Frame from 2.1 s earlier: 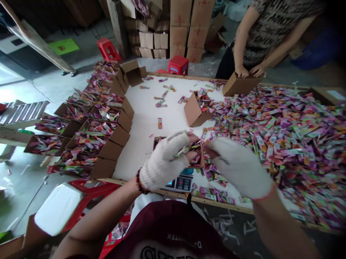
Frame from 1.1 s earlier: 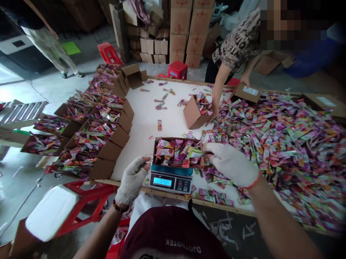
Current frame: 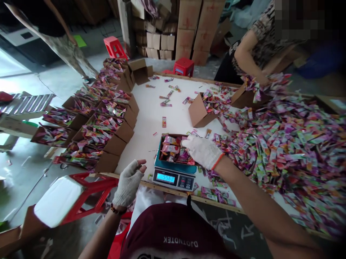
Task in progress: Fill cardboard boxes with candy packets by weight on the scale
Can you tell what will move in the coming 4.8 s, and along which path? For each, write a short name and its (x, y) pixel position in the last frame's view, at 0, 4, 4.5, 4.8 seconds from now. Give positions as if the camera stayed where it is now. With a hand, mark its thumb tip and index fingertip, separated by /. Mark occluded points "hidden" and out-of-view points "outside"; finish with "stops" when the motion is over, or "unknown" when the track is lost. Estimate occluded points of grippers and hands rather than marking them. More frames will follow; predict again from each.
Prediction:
cardboard box of candy packets: (203, 110) hidden hidden (176, 148)

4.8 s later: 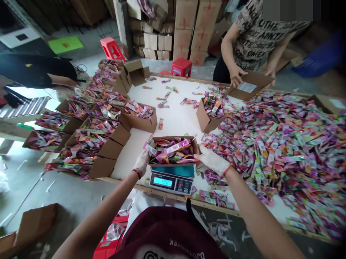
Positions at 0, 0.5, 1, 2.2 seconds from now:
left hand: (150, 148)/(152, 150) (129, 148)/(136, 146) (123, 161)/(130, 159) (131, 179)/(133, 178)
right hand: (196, 154)/(195, 150) (185, 147)/(179, 140) (207, 158)/(208, 155) unknown

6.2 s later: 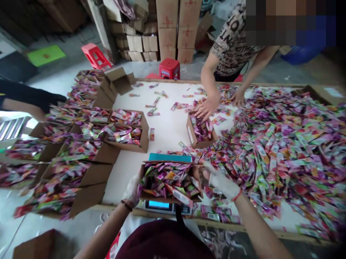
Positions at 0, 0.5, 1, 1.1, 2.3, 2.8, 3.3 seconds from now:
cardboard box of candy packets: (170, 182) (168, 193) stops
handful of candy packets: hidden hidden (227, 178) (204, 181) hidden hidden hidden
right hand: (202, 173)/(201, 163) (214, 183)/(217, 179) (215, 185)/(214, 173) (204, 185)/(203, 174) unknown

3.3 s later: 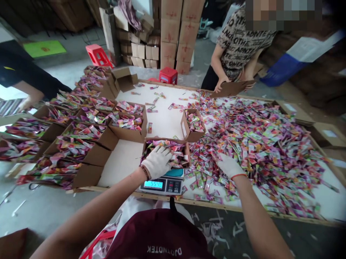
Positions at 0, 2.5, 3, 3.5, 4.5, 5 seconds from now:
cardboard box of candy packets: (193, 124) (191, 131) (180, 139) (164, 151) stops
handful of candy packets: hidden hidden hidden hidden (189, 137) (159, 150)
right hand: (216, 159)/(216, 160) (195, 144)/(197, 144) unknown

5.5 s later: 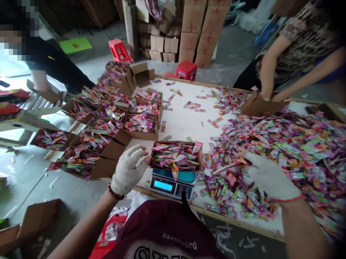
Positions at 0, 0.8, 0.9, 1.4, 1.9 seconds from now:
few purple candy packets: hidden hidden hidden (180, 140) (187, 147)
left hand: (149, 156)/(147, 158) (157, 154)/(161, 148) (158, 152)/(162, 147) (162, 146)/(160, 156) (172, 151)/(172, 159)
right hand: (246, 166)/(236, 159) (190, 173)/(175, 163) (181, 173)/(170, 168) (191, 151)/(192, 139) (193, 151)/(195, 138)

